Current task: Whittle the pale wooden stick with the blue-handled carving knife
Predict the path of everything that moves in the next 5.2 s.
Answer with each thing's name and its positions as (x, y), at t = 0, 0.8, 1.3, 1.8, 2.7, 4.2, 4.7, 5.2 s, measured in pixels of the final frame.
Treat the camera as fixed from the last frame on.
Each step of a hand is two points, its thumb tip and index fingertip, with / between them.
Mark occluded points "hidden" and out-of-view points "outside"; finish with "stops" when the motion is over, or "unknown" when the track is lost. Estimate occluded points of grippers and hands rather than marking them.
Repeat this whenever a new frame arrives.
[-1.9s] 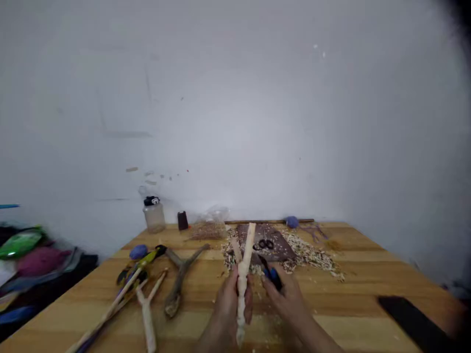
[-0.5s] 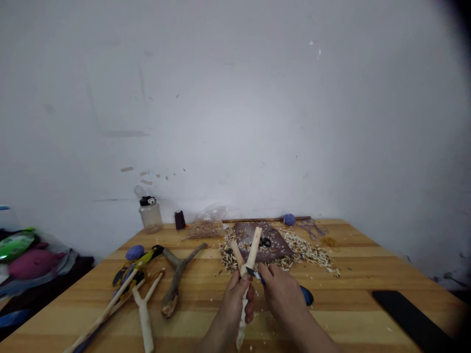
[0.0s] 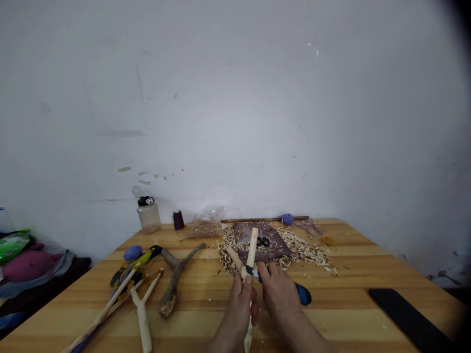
blue-handled carving knife: (263, 277) (269, 275) (265, 279) (265, 278) (273, 277) (264, 282) (273, 271) (274, 275)
left hand: (251, 274)/(251, 284) (249, 274)/(248, 280) (252, 277)/(250, 281) (255, 277)/(250, 286) (254, 279)/(251, 283) (256, 283)/(252, 286) (251, 278)/(249, 278) (261, 286)/(258, 281)
right hand: (269, 277)/(259, 269) (266, 276)/(262, 274) (268, 280)/(260, 273) (271, 280)/(262, 277) (261, 276)/(261, 271) (258, 278)/(257, 284) (261, 270)/(263, 277) (260, 276)/(261, 282)

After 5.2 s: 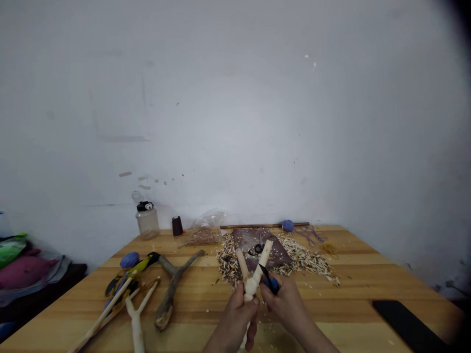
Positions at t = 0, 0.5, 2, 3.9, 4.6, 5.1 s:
pale carved Y-shaped wooden stick: (251, 286) (252, 287) (248, 283) (246, 281) stops
blue-handled carving knife: (274, 284) (276, 284) (264, 284) (264, 286) (274, 281) (266, 289)
left hand: (260, 296)/(257, 291) (255, 294)/(257, 302) (256, 289)/(256, 293) (252, 288)/(249, 285) (248, 281)/(249, 289) (250, 284)/(249, 286)
right hand: (259, 285)/(261, 292) (261, 285)/(261, 286) (274, 288)/(262, 279) (271, 288)/(264, 287) (263, 276)/(263, 282) (267, 286)/(265, 288)

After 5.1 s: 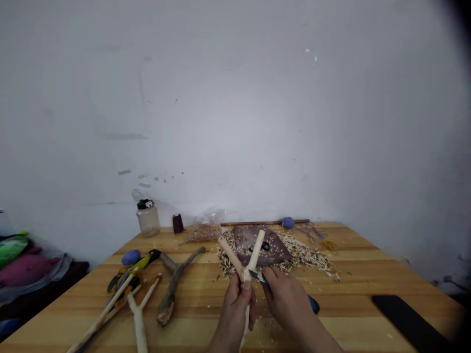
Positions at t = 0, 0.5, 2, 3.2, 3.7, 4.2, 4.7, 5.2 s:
blue-handled carving knife: (266, 284) (264, 286) (268, 284) (272, 284) (278, 280) stops
right hand: (268, 282)/(266, 284) (270, 285)/(265, 285) (263, 282)/(261, 287) (259, 279)/(257, 285) (261, 274)/(267, 286) stops

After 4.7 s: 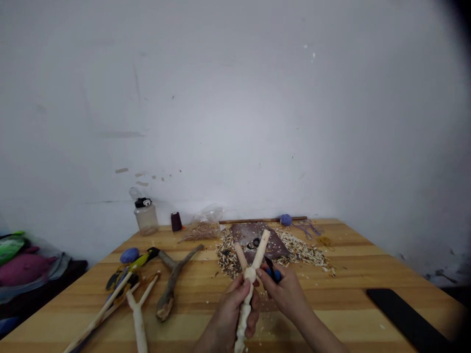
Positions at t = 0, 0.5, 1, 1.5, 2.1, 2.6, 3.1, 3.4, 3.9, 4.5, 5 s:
pale carved Y-shaped wooden stick: (250, 275) (251, 276) (250, 273) (233, 261) (230, 258) (232, 263) (239, 270) (241, 276) (242, 280) stops
blue-handled carving knife: (277, 276) (277, 274) (277, 275) (272, 274) (268, 271) (273, 267) (275, 270) (264, 280) (263, 282) (261, 285) (261, 286)
left hand: (248, 278)/(255, 284) (247, 276)/(258, 286) (256, 286)/(255, 276) (242, 274)/(237, 276) (226, 261)/(237, 269) (231, 263)/(235, 266) (245, 273)/(242, 265) (248, 278)/(246, 269) (257, 285)/(251, 272) (258, 287)/(251, 278) (257, 286)/(250, 282)
right hand: (259, 272)/(258, 277) (259, 271)/(257, 276) (260, 273)/(258, 275) (266, 277)/(266, 271) (260, 273)/(257, 260) (267, 270)/(266, 257) (273, 272)/(267, 260) (271, 279)/(257, 269) (269, 280)/(254, 268) (267, 284)/(252, 272) (267, 285)/(253, 271)

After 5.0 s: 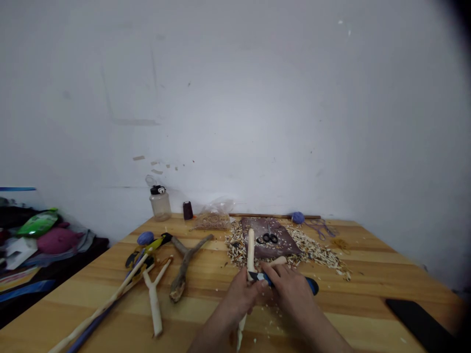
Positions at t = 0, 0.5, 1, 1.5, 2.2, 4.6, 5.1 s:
pale carved Y-shaped wooden stick: (251, 274) (252, 271) (251, 273) (253, 274) (253, 272) (255, 283) (255, 282)
blue-handled carving knife: (270, 279) (269, 280) (269, 278) (271, 279) (290, 265) (270, 286) (268, 286)
left hand: (267, 280)/(259, 275) (265, 276)/(260, 277) (265, 278)/(262, 278) (267, 279)/(261, 277) (261, 272)/(255, 277) (244, 296)/(243, 289) (243, 291)/(242, 289)
right hand: (276, 280)/(262, 265) (277, 277)/(263, 264) (276, 276)/(266, 264) (276, 281)/(263, 264) (284, 264)/(280, 253) (261, 288)/(265, 283) (261, 290)/(265, 285)

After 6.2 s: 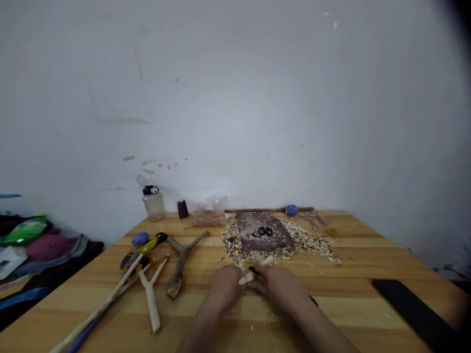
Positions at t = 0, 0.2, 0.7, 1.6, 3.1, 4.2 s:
pale carved Y-shaped wooden stick: (250, 277) (250, 264) (255, 263) (245, 240) (250, 249) (250, 252)
blue-handled carving knife: (263, 277) (270, 265) (301, 248) (295, 257) (279, 258) (269, 269)
left hand: (239, 284)/(239, 281) (240, 279)/(241, 271) (243, 274)/(245, 267) (238, 251)/(245, 254) (253, 267)/(258, 271) (261, 270)/(258, 262)
right hand: (255, 280)/(256, 271) (266, 267)/(262, 248) (282, 247)/(287, 234) (282, 241)/(284, 239) (272, 258)/(264, 249) (274, 266)/(266, 261)

